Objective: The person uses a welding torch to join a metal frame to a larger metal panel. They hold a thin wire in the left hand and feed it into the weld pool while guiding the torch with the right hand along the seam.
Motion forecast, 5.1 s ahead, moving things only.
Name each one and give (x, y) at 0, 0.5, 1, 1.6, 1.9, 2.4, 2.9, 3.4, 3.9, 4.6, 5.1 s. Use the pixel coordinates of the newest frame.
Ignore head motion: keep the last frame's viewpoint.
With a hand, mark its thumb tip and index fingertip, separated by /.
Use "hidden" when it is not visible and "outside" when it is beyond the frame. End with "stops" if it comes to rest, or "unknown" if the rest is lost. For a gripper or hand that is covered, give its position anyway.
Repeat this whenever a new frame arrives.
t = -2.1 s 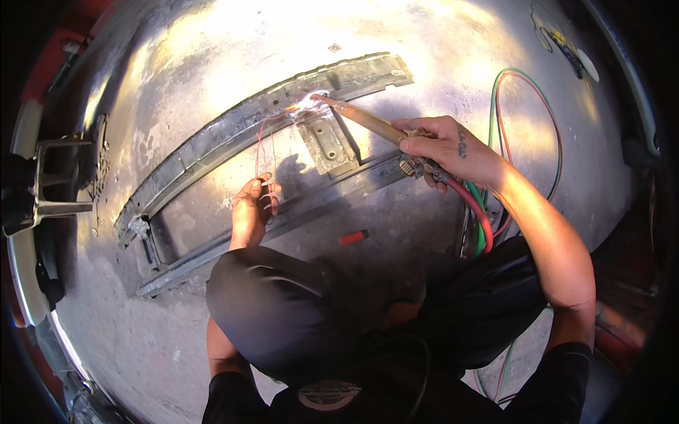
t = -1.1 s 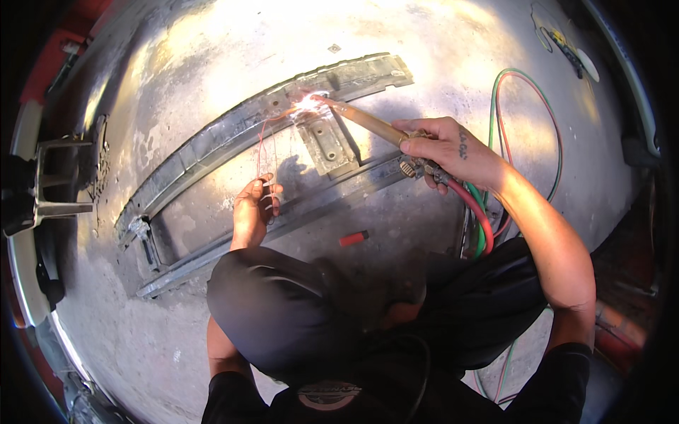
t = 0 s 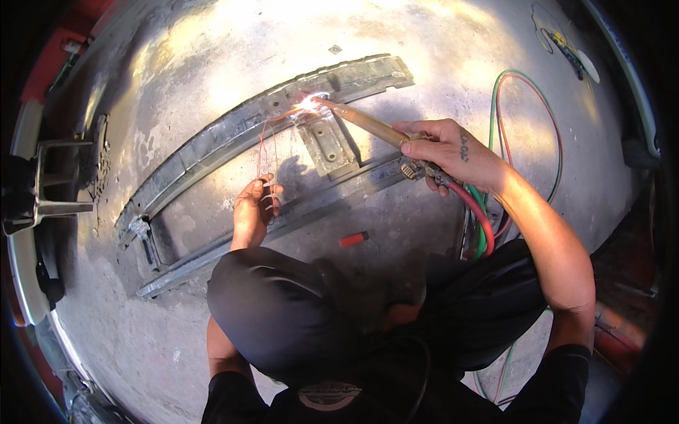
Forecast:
thin copper filler wire: (260, 153) (259, 152) (261, 153) (231, 138) (228, 121) (218, 151) (244, 169) (247, 175) (254, 178) stops
left hand: (259, 180)/(271, 176) (259, 180)/(271, 176) (258, 180)/(272, 176) (226, 162)/(226, 152) (220, 146)/(219, 132) (212, 162)/(223, 154) (235, 198)/(235, 209) (247, 208)/(248, 210) (248, 213)/(257, 213) stops
right hand: (407, 149)/(391, 133) (404, 148)/(395, 132) (410, 167)/(397, 132) (416, 172)/(398, 131) (417, 174)/(397, 133) (418, 174)/(397, 134) (418, 173)/(399, 133) (418, 173)/(399, 132) (414, 165)/(398, 132) (409, 145)/(398, 134) (408, 145)/(398, 133)

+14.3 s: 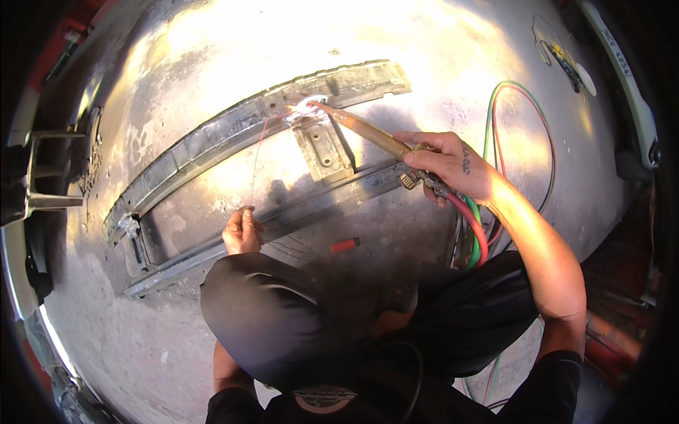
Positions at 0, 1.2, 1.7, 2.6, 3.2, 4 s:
brass gas welding torch: (389, 143) (405, 114) (431, 116) (393, 170) (378, 145) (380, 149)
thin copper filler wire: (254, 176) (202, 167) (237, 112) (410, 133) (202, 109) (239, 175)
left hand: (247, 210)/(253, 208) (198, 192)/(207, 196) (212, 85)/(229, 97) (371, 128)/(371, 150) (166, 154)/(182, 152) (219, 210)/(230, 209)
right hand: (410, 159)/(395, 142) (422, 139)/(414, 114) (457, 161)/(446, 120) (401, 213)/(390, 158) (402, 193)/(387, 147) (403, 194)/(388, 150)

